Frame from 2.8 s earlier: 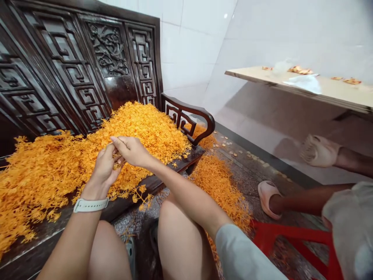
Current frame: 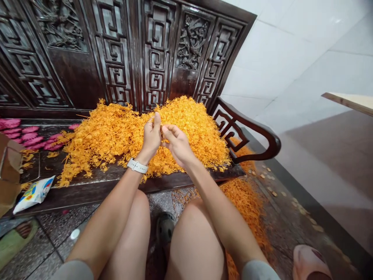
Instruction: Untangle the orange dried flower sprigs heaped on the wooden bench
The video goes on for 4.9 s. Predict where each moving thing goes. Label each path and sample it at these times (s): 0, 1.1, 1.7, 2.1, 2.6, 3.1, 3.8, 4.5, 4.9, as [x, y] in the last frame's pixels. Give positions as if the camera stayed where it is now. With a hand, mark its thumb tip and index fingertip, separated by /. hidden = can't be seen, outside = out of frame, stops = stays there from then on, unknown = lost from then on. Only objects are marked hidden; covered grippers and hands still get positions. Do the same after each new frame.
orange dried flower sprig: [161, 134] [169, 134] [184, 138] [179, 149] [200, 135] [168, 135] [178, 135] [172, 134] [175, 132]
left hand: [158, 110]/[158, 130] [147, 105]/[155, 127] [181, 123]/[180, 130] [164, 110]/[166, 125] [201, 147]/[190, 153] [174, 121]/[170, 127] [186, 129]/[179, 133] [176, 122]/[172, 133] [170, 118]/[167, 133]
right hand: [163, 127]/[164, 129] [196, 112]/[196, 132] [207, 116]/[201, 133] [212, 112]/[208, 134] [220, 111]/[206, 124] [190, 123]/[189, 130] [180, 125]/[180, 129] [174, 127]/[178, 131] [176, 130]/[181, 128]

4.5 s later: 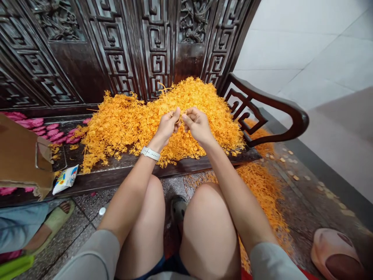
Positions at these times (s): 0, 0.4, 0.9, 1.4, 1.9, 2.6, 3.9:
orange dried flower sprig: [179, 120] [182, 117] [174, 118] [183, 121] [154, 103] [149, 107] [114, 93]
left hand: [182, 106]/[178, 118] [175, 103]/[173, 119] [176, 104]/[175, 113] [186, 111]/[184, 121] [156, 101]/[159, 109] [156, 106]/[158, 113] [112, 88]/[120, 81]
right hand: [180, 111]/[185, 116] [182, 114]/[187, 112] [192, 109]/[196, 103] [195, 105]/[194, 117] [199, 105]/[193, 103] [198, 136]/[184, 144] [184, 109]/[183, 106]

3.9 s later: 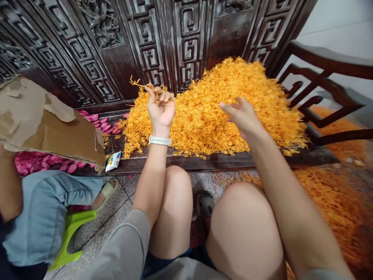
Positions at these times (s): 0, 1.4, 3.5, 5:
orange dried flower sprig: [149, 89] [179, 101] [159, 120] [113, 124]
left hand: [147, 85]/[154, 76] [181, 97]/[177, 96] [159, 112]/[154, 110] [119, 115]/[112, 108]
right hand: [221, 98]/[219, 96] [193, 168]/[199, 168] [228, 83]/[223, 103] [143, 142]/[139, 145]

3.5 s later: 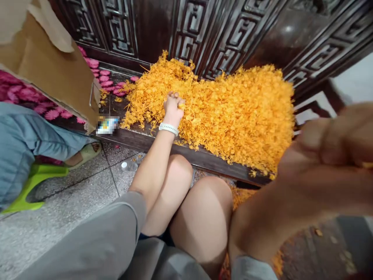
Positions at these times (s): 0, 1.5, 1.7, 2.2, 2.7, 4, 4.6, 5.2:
orange dried flower sprig: [177, 100] [123, 81] [128, 82] [136, 73] [134, 75] [169, 87] [154, 82] [196, 91]
left hand: [180, 91]/[177, 85] [134, 74]/[128, 60] [140, 78]/[133, 62] [139, 76]/[137, 65] [138, 77]/[140, 72] [181, 85]/[179, 83] [159, 77]/[157, 77] [199, 98]/[197, 88]
right hand: [352, 93]/[302, 114] [177, 123]/[165, 123] [202, 79]/[183, 91] [168, 93]/[176, 111] unknown

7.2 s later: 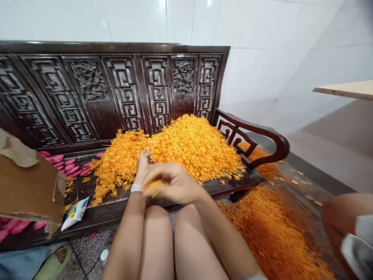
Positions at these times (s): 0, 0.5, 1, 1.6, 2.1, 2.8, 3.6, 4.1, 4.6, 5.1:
orange dried flower sprig: [149, 156] [163, 151] [163, 152] [144, 150] [154, 149] [135, 153] [140, 148] [245, 197] hidden hidden
left hand: [154, 144]/[152, 151] [166, 151]/[165, 153] [166, 145]/[164, 153] [139, 140]/[142, 146] [160, 139]/[160, 148] [133, 141]/[136, 148] [138, 134]/[142, 145] [222, 184]/[218, 167] [183, 158]/[186, 157] [138, 164]/[137, 160]
right hand: [151, 182]/[149, 176] [167, 143]/[166, 142] [164, 145]/[166, 149] [174, 137]/[174, 141] [177, 138]/[176, 139] [188, 136]/[182, 135] [189, 144]/[193, 139] [169, 159]/[169, 156] [171, 159]/[169, 160] [145, 154]/[147, 157]

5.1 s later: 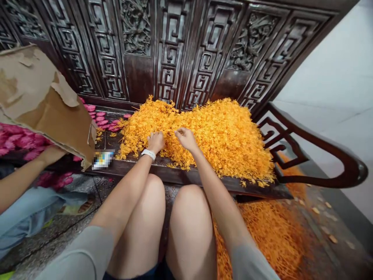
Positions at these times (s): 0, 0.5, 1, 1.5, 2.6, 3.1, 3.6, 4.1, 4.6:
orange dried flower sprig with many blossoms: hidden [174, 106] [189, 81] [172, 140] [256, 63] [205, 126] [200, 119] [190, 116] [198, 120]
left hand: [163, 140]/[162, 135] [155, 146]/[146, 130] [153, 145]/[145, 135] [156, 139]/[156, 126] [181, 124]/[182, 118] [201, 122]/[197, 130] [208, 117]/[202, 116] [196, 112]/[188, 117] [199, 116]/[194, 118]
right hand: [174, 132]/[175, 135] [173, 110]/[171, 117] [191, 76]/[192, 87] [162, 143]/[167, 144] [248, 69]/[250, 76] [216, 114]/[212, 120] [191, 123]/[197, 133] [185, 126]/[192, 125] [191, 121]/[197, 119]

